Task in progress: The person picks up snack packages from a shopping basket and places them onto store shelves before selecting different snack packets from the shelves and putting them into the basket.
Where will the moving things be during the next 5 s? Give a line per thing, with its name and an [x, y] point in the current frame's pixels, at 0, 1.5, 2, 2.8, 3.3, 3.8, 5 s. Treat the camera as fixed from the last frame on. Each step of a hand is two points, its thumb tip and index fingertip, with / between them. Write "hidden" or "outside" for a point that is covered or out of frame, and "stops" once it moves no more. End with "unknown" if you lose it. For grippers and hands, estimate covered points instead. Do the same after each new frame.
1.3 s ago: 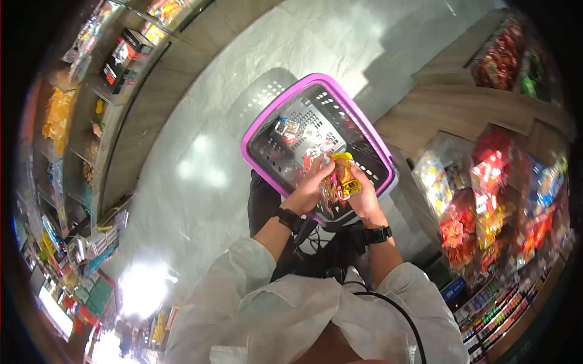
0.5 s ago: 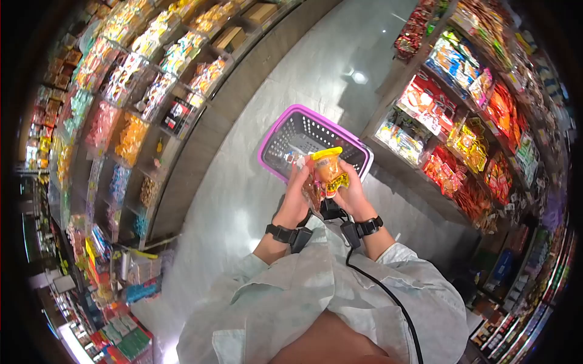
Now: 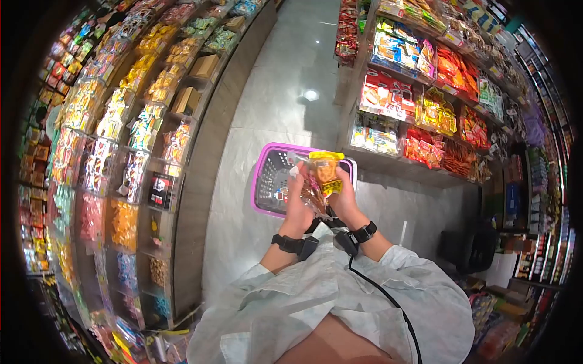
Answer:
yellow snack packet: [326, 171] [386, 211] [412, 213] [415, 223] [449, 210] [459, 194] [455, 115]
green and white seaweed packet: [300, 162] [373, 199] [407, 198] [415, 211] [465, 226] [471, 202] [455, 108]
pink snack packet: [312, 183] [382, 231] [406, 229] [417, 233] [451, 222] [475, 212] [461, 115]
clear packet of brown drumstick: [313, 199] [381, 247] [400, 245] [410, 240] [463, 241] [470, 215] [462, 123]
left hand: [297, 174]/[304, 164] [389, 231]/[380, 213] [407, 226]/[407, 218] [421, 226]/[420, 210] [471, 225]/[467, 213] [475, 204]/[473, 194] [456, 107]/[458, 110]
right hand: [338, 168]/[321, 164] [411, 213]/[394, 206] [436, 220]/[421, 209] [435, 221]/[427, 217] [470, 211]/[465, 212] [479, 194]/[474, 195] [467, 119]/[466, 114]

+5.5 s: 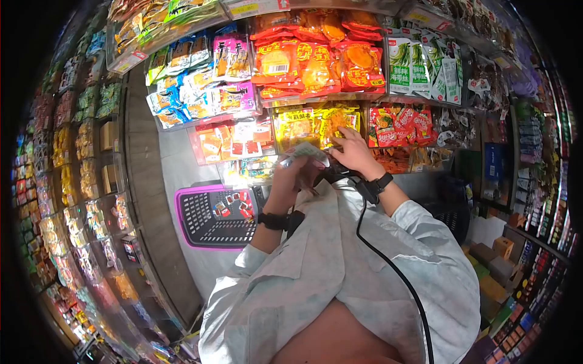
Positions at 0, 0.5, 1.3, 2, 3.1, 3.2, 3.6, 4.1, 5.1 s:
green and white seaweed packet: [303, 154] [313, 153] [392, 206] [407, 203] [376, 185] [371, 186] [389, 160] [433, 68] [435, 69]
pink snack packet: [312, 169] [303, 173] [388, 228] [407, 240] [366, 213] [361, 208] [384, 193] [412, 173] [376, 207]
clear packet of brown drumstick: [307, 186] [296, 191] [378, 234] [398, 242] [354, 212] [353, 211] [379, 189] [403, 180] [361, 212]
left hand: [305, 159]/[308, 150] [301, 158]/[308, 151] [390, 217]/[390, 214] [415, 229]/[410, 215] [366, 197]/[364, 185] [361, 193]/[360, 182] [389, 171]/[388, 162] [406, 156]/[398, 147] [356, 188]/[363, 185]
right hand: [334, 150]/[336, 138] [334, 163]/[333, 154] [408, 220]/[404, 214] [419, 220]/[419, 217] [383, 207]/[392, 179] [381, 205]/[387, 180] [405, 178]/[404, 169] [453, 87]/[461, 72] [383, 216]/[382, 197]

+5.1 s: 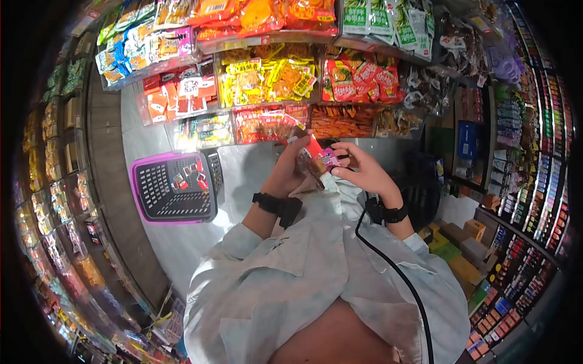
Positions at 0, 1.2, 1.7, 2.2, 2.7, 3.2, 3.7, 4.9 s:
pink snack packet: [326, 161] [406, 218] [409, 219] [360, 219] [273, 189] [213, 126] outside [171, 11]
small orange-red snack packet: [312, 147] [406, 235] [410, 248] [340, 246] [245, 233] [192, 202] [161, 151] [220, 160]
small red and white snack packet: hidden [407, 220] [414, 231] [348, 227] [227, 219] [173, 193] hidden [199, 150]
clear packet of brown drumstick: [309, 167] [397, 243] [401, 252] [344, 250] [245, 245] [200, 212] [163, 166] [211, 190]
left hand: [303, 138]/[312, 136] [412, 232]/[409, 221] [418, 243]/[418, 229] [359, 238]/[359, 223] [239, 229]/[237, 213] [181, 199]/[181, 188] [151, 141]/[156, 134] [198, 164]/[211, 149]
right hand: [335, 171]/[334, 148] [418, 230]/[422, 222] [422, 231]/[422, 221] [367, 232]/[364, 223] [264, 209]/[260, 200] [205, 142]/[201, 133] [155, 12]/[151, 6] [225, 168]/[227, 157]

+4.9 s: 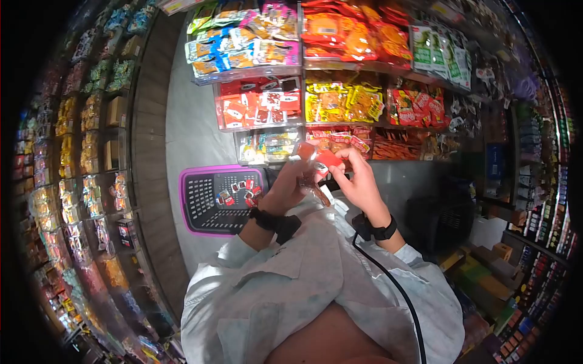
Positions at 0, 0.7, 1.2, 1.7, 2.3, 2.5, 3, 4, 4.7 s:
small orange-red snack packet: [329, 161] [405, 210] [387, 197] [282, 137] hidden hidden hidden hidden hidden
small red and white snack packet: [307, 151] [365, 182] [347, 181] [258, 156] [251, 145] [272, 145] [266, 103] [290, 102] [290, 102]
clear packet of brown drumstick: [315, 188] [391, 225] [368, 218] [261, 179] [237, 173] [251, 172] [242, 172] [262, 151] [351, 159]
left hand: [307, 163]/[317, 152] [400, 209]/[398, 191] [372, 194]/[371, 186] [251, 158]/[254, 154] [233, 148]/[245, 141] [252, 148]/[263, 142] [236, 154]/[235, 147] [244, 143]/[249, 136] [330, 166]/[331, 158]
right hand: [335, 168]/[338, 158] [412, 211]/[413, 204] [387, 196]/[385, 189] [290, 138]/[292, 134] [251, 139]/[250, 130] [261, 143]/[262, 136] [249, 112]/[255, 106] [273, 160]/[274, 157] [373, 167]/[373, 159]

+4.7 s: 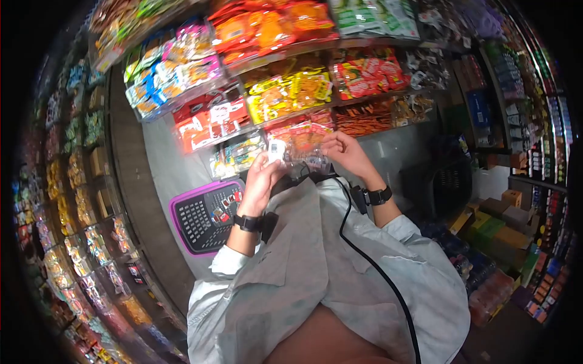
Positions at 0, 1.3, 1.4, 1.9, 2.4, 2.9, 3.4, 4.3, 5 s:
clear packet of brown drumstick: [298, 149] [486, 155] [490, 150] [497, 172] [494, 186] [478, 138] [466, 81] [479, 12] [481, 19]
left hand: [278, 162]/[277, 154] [472, 146]/[471, 138] [476, 144]/[476, 134] [481, 164]/[477, 153] [477, 173]/[472, 163] [470, 153]/[456, 129] [459, 111]/[454, 93] [460, 16]/[450, 7] [458, 12]/[444, 2]
right hand: [325, 150]/[322, 142] [477, 179]/[480, 176] [478, 175]/[481, 171] [488, 189]/[489, 185] [487, 200]/[488, 190] [474, 162]/[472, 159] [463, 110]/[462, 105] [468, 27]/[463, 15] [466, 36]/[470, 25]

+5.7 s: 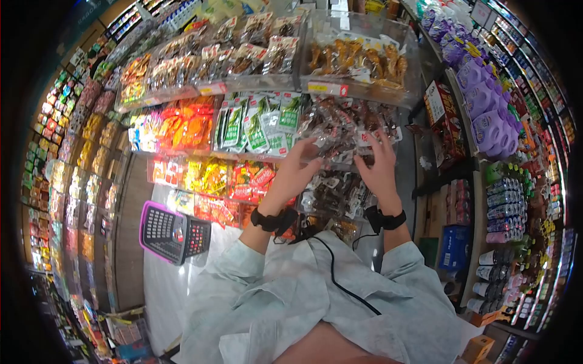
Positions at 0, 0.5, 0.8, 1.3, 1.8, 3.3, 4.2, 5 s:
left hand: [318, 160]/[314, 141] [249, 233]/[252, 229] [246, 246]/[251, 243] [223, 270]/[223, 269] [239, 341]/[239, 341] [167, 324]/[168, 324] [135, 250]/[136, 250] [177, 234]/[172, 231]
right hand: [360, 156]/[369, 135] [343, 250]/[344, 249] [345, 284]/[347, 283] [328, 307]/[328, 306] [313, 305]/[312, 305] [202, 262]/[204, 265] [170, 254]/[174, 254] [185, 227]/[187, 221]

